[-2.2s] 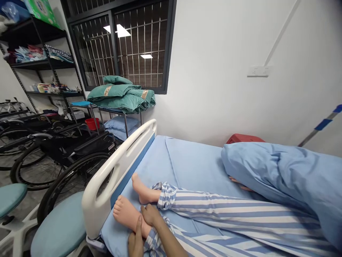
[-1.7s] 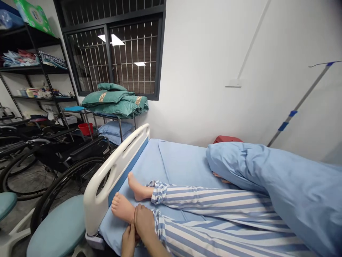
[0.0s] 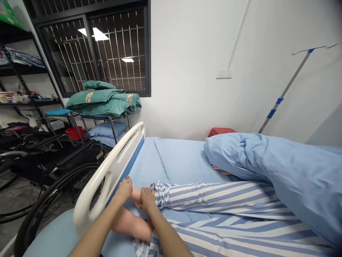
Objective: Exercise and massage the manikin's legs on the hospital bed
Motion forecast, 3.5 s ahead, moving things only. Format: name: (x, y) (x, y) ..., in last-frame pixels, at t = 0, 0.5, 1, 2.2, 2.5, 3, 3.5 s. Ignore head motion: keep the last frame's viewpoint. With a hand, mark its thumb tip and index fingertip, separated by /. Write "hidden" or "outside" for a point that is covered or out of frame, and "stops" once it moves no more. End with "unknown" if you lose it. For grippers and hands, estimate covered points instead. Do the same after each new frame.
left hand: (128, 182)/(128, 178) (132, 181)/(130, 181) (133, 178)/(133, 178) (132, 183)/(131, 185) (134, 180)/(135, 181) (129, 185)/(129, 182) (115, 209)/(118, 207)
right hand: (140, 208)/(142, 193) (140, 205)/(142, 193) (140, 204)/(142, 193) (140, 205)/(142, 193) (140, 205)/(142, 193) (140, 206)/(142, 193) (130, 239)/(133, 219)

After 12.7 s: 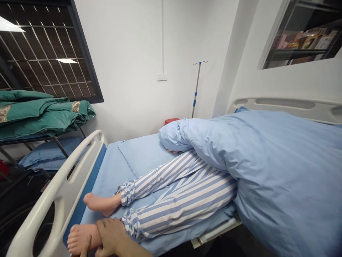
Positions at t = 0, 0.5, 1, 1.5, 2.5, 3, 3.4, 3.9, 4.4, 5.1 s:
right hand: (95, 239)/(96, 228) (153, 196)/(152, 196) (167, 197)/(167, 197) (167, 197)/(167, 198) (166, 196)/(165, 197) (169, 200)/(168, 202) (169, 200)/(168, 202) (169, 200)/(168, 204) (140, 190)/(142, 193) (121, 179)/(124, 186)

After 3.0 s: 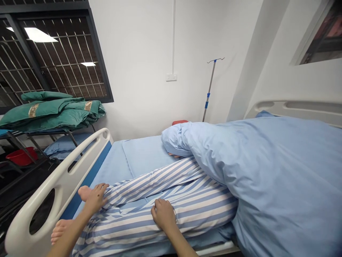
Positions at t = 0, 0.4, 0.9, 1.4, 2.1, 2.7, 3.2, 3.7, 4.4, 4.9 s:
blue and white striped pajama pants: (166, 200) (167, 197) (171, 198) (169, 200) (173, 197) stops
left hand: (104, 197)/(110, 187) (104, 203)/(109, 191) (119, 180)/(120, 185) (116, 184)/(117, 188) (112, 178)/(114, 183) (116, 177)/(119, 182) (121, 178)/(122, 184) (126, 167)/(126, 173) (128, 173)/(129, 178) (132, 173)/(132, 179)
right hand: (156, 206)/(155, 207) (156, 206)/(156, 207) (157, 206)/(156, 209) (129, 190)/(130, 194) (115, 177)/(117, 184) (118, 175)/(119, 181) (124, 175)/(127, 181) (129, 169)/(129, 175) (128, 167)/(131, 173) (136, 169)/(138, 176)

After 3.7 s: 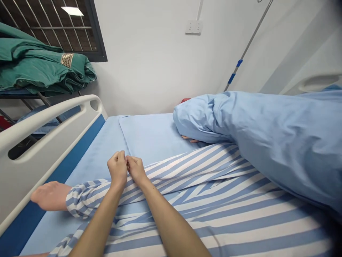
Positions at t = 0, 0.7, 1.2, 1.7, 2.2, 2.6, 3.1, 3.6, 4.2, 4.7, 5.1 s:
left hand: (124, 154)/(123, 164) (127, 161)/(129, 170) (133, 162)/(134, 171) (141, 150)/(143, 156) (143, 154)/(145, 160) (147, 154)/(148, 162) (155, 150)/(155, 158) (161, 149)/(163, 156) (164, 150)/(166, 157) (175, 144)/(176, 150) (180, 146)/(183, 152)
right hand: (128, 156)/(129, 166) (128, 154)/(132, 164) (139, 157)/(143, 168) (147, 151)/(149, 161) (146, 152)/(149, 160) (155, 152)/(160, 160) (160, 150)/(163, 159) (166, 146)/(167, 155) (176, 141)/(178, 152) (182, 141)/(183, 152) (187, 139)/(189, 149)

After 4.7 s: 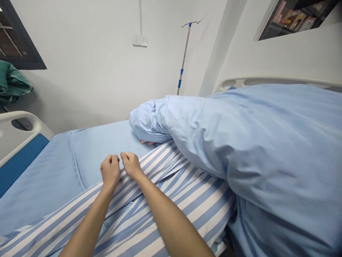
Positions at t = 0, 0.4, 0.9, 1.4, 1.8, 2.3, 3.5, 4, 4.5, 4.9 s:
left hand: (116, 157)/(118, 162) (124, 157)/(127, 162) (125, 157)/(128, 164) (130, 157)/(132, 163) (136, 147)/(138, 154) (136, 151)/(140, 157) (147, 144)/(150, 149) (150, 145)/(152, 149) unknown
right hand: (123, 152)/(125, 163) (127, 149)/(131, 158) (127, 149)/(132, 158) (135, 148)/(138, 157) (140, 143)/(142, 153) (137, 145)/(141, 152) (150, 138)/(152, 144) (153, 137)/(152, 143) (159, 133)/(158, 139) (160, 131)/(161, 137)

